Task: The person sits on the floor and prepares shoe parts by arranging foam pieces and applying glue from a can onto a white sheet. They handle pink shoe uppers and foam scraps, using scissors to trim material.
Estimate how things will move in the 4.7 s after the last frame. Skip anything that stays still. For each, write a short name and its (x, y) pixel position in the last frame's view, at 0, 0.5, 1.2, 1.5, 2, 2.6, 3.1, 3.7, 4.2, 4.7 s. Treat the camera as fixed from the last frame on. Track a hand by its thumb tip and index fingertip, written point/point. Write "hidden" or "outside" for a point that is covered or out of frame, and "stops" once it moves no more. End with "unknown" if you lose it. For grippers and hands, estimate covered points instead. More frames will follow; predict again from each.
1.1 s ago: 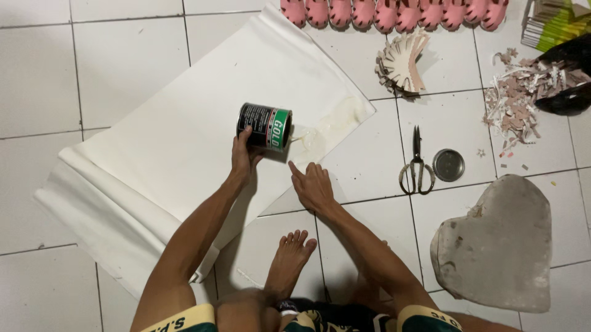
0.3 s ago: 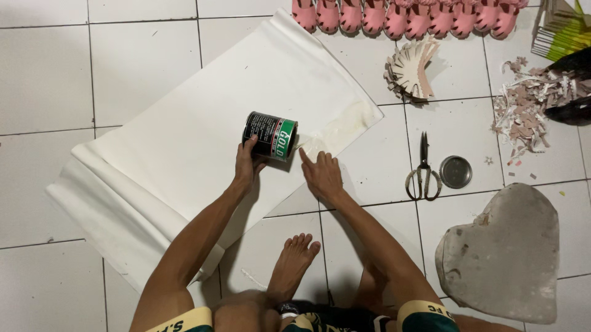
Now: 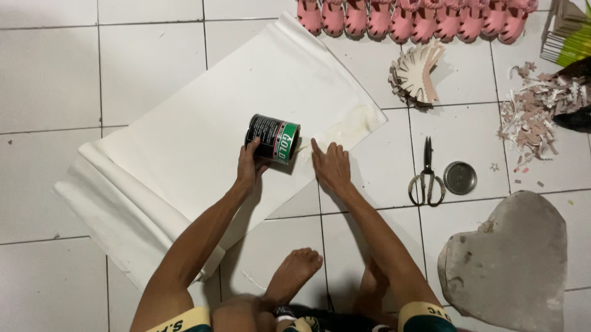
black and green glue can: (273, 139) (265, 144) (266, 147) (269, 146) (269, 145) (270, 145) (270, 147) (267, 152) stops
left hand: (257, 138)/(259, 143) (249, 147)/(253, 149) (249, 149)/(257, 152) (251, 147)/(256, 150) (252, 147)/(256, 149) (254, 146)/(257, 151) (253, 150)/(256, 153) (250, 153)/(254, 156) stops
right hand: (313, 156)/(312, 139) (311, 177)/(315, 156) (304, 174)/(297, 158) (306, 164)/(298, 150) (318, 182)/(310, 165) (319, 185)/(309, 171) (313, 189)/(310, 173) (305, 181)/(302, 164) (302, 172)/(297, 155) (311, 185)/(304, 168)

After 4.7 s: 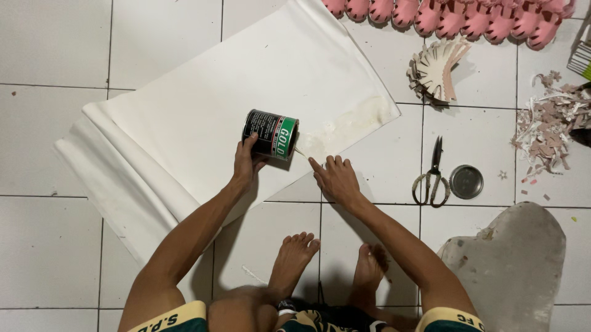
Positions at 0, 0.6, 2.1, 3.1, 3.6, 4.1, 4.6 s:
left hand: (255, 134)/(257, 139) (254, 134)/(256, 137) (252, 134)/(256, 137) (251, 132)/(252, 134) stops
right hand: (315, 173)/(310, 155) (316, 171)/(314, 152) (297, 161)/(295, 140) (308, 160)/(299, 150) (316, 157)/(304, 136) (314, 172)/(301, 153) (307, 156)/(294, 139)

